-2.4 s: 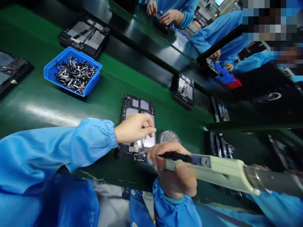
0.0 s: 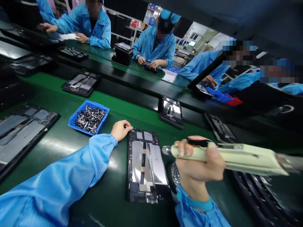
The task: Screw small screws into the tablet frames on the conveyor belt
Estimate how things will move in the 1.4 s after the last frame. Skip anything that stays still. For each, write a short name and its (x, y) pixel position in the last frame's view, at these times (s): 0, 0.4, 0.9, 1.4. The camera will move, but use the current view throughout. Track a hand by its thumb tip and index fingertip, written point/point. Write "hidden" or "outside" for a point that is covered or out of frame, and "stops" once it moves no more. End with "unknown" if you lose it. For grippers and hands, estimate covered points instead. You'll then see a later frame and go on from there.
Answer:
cream electric screwdriver: (230, 158) (157, 112) (150, 112) (152, 111)
right hand: (211, 146)/(191, 141) (146, 107)/(142, 111) (139, 107)/(138, 114) (140, 106)/(138, 113)

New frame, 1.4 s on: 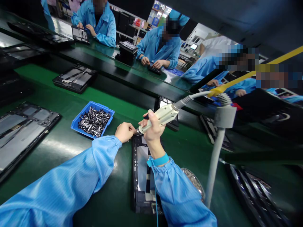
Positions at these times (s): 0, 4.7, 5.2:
cream electric screwdriver: (161, 117) (249, 186) (243, 185)
right hand: (148, 111)/(146, 118) (259, 191)/(211, 164) (254, 192)/(208, 166)

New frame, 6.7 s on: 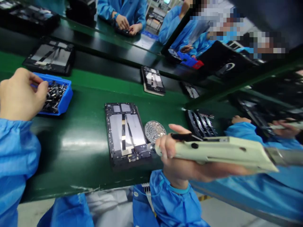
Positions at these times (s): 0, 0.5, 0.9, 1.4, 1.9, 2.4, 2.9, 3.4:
cream electric screwdriver: (215, 152) (191, 124) (189, 123) (189, 123) (205, 118) (154, 84) (118, 77) (118, 78)
right hand: (245, 164)/(172, 132) (200, 125)/(171, 117) (197, 124)/(168, 117) (200, 127)/(170, 118) (230, 123)/(169, 110) (161, 81)/(130, 86) (119, 72)/(104, 81) (113, 74)/(104, 85)

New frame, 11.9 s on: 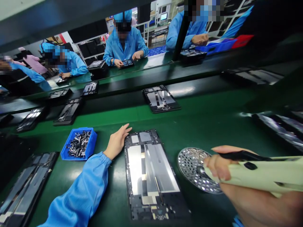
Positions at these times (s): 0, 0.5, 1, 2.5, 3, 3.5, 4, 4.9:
cream electric screwdriver: hidden hidden (253, 169) (124, 115) (129, 115) (132, 115) stops
left hand: (127, 134)/(129, 126) (128, 136)/(125, 125) (125, 135)/(128, 136) (127, 137)/(128, 138) (123, 135)/(126, 136) (127, 140)/(129, 137) (127, 140)/(129, 139) (126, 139)/(131, 140)

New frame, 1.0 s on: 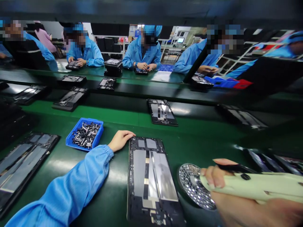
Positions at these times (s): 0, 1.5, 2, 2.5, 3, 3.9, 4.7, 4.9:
cream electric screwdriver: (256, 187) (149, 116) (153, 117) (157, 117) (157, 118) (158, 117) (159, 117) (160, 116)
left hand: (134, 134)/(135, 136) (133, 137)/(134, 138) (131, 134)/(133, 136) (136, 139)/(137, 137) (137, 140)/(137, 139) (136, 139)/(138, 141) (123, 136)/(124, 140) (119, 134)/(122, 139)
right hand: outside/(221, 165) (152, 112)/(136, 113) (158, 113)/(141, 113) (162, 115)/(143, 114) (162, 114)/(142, 114) (164, 115)/(143, 115) (164, 113)/(143, 113) (164, 112)/(145, 112)

